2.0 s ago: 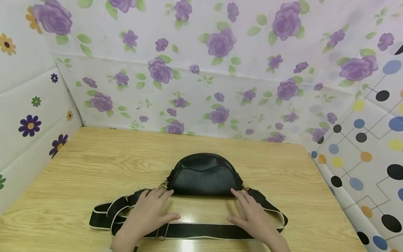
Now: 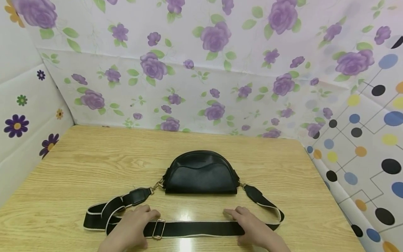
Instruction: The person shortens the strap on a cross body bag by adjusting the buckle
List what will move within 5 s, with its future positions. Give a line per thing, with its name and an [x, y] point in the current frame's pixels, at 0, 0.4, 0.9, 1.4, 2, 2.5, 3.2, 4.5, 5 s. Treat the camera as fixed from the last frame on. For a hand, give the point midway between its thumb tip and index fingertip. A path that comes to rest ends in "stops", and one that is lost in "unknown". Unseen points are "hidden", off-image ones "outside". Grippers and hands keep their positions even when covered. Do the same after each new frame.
black bag strap with white edges and gold buckle: [181, 229] [182, 231] [182, 234] [183, 232] [184, 229] [185, 225] [186, 221] [191, 225] [192, 224]
left hand: [151, 228] [149, 227] [149, 233] [157, 233] [167, 227] [167, 222] [171, 223] [187, 224] [189, 221]
right hand: [226, 225] [227, 227] [223, 223] [227, 227] [229, 229] [222, 228] [209, 216] [197, 218] [197, 215]

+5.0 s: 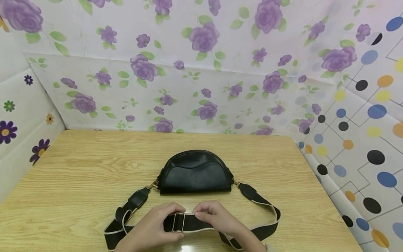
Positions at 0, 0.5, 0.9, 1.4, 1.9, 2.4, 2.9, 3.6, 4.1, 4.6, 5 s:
left hand: [183, 220] [185, 219] [188, 219] [190, 220] stops

